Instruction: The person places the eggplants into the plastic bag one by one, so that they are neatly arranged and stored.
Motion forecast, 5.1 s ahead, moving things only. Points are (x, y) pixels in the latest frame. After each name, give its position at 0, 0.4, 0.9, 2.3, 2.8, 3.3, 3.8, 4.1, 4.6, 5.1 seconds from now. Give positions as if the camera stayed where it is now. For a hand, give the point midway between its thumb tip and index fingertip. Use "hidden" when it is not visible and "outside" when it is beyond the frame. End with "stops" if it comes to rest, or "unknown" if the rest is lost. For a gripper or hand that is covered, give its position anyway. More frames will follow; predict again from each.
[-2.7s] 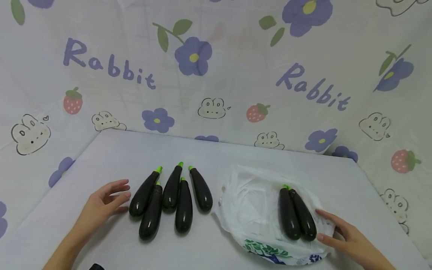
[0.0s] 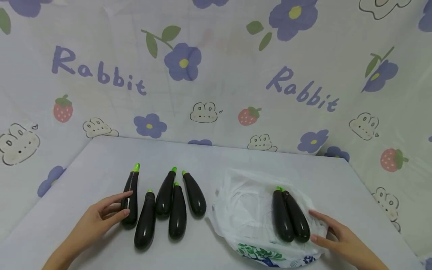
dark purple eggplant: (130, 198) (130, 198) (130, 198) (130, 198) (129, 198) (146, 194) (183, 197) (219, 210) (252, 212) (265, 210)
left hand: (143, 195) (143, 194) (143, 194) (144, 194) (142, 194) (157, 192) (190, 195) (223, 202) (257, 203) (270, 202)

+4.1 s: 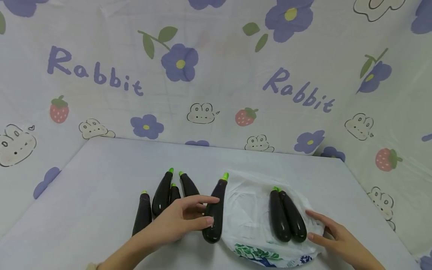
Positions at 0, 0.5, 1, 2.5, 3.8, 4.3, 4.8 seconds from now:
dark purple eggplant: (216, 210) (250, 212) (263, 210) (266, 214) stops
left hand: (220, 202) (254, 203) (267, 202) (269, 208) stops

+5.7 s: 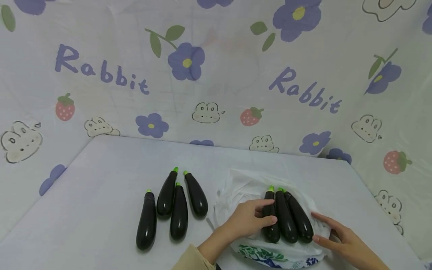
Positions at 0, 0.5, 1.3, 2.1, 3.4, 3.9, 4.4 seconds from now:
left hand: (273, 203) (228, 192) (159, 193) (160, 199) (159, 205) stops

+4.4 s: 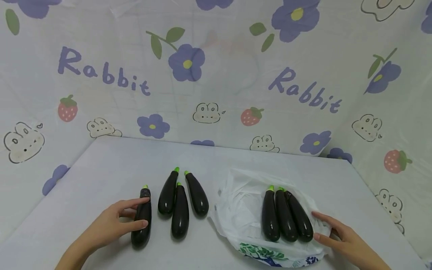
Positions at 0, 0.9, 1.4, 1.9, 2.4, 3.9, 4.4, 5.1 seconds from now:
dark purple eggplant: (142, 218) (138, 204) (139, 205) (142, 205) (144, 206) (175, 210) (214, 208) (253, 209)
left hand: (159, 203) (153, 191) (155, 191) (156, 192) (158, 192) (185, 195) (223, 195) (260, 196)

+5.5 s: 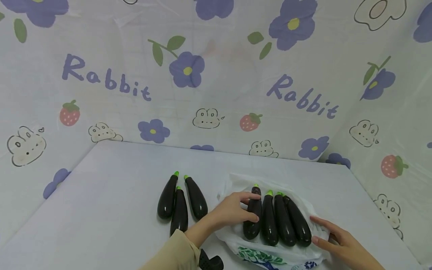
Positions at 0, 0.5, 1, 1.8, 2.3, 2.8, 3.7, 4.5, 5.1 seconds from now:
left hand: (261, 202) (260, 203) (260, 202) (260, 203) (260, 203) (260, 202) (202, 185) (167, 191) (173, 194)

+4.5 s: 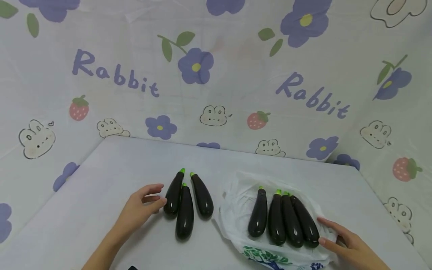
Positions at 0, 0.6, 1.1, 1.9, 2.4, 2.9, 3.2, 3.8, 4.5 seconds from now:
dark purple eggplant: (173, 194) (175, 193) (176, 194) (177, 198) (176, 199) (178, 199) (177, 199) (177, 200) (175, 204)
left hand: (174, 187) (179, 190) (182, 191) (183, 192) (185, 195) stops

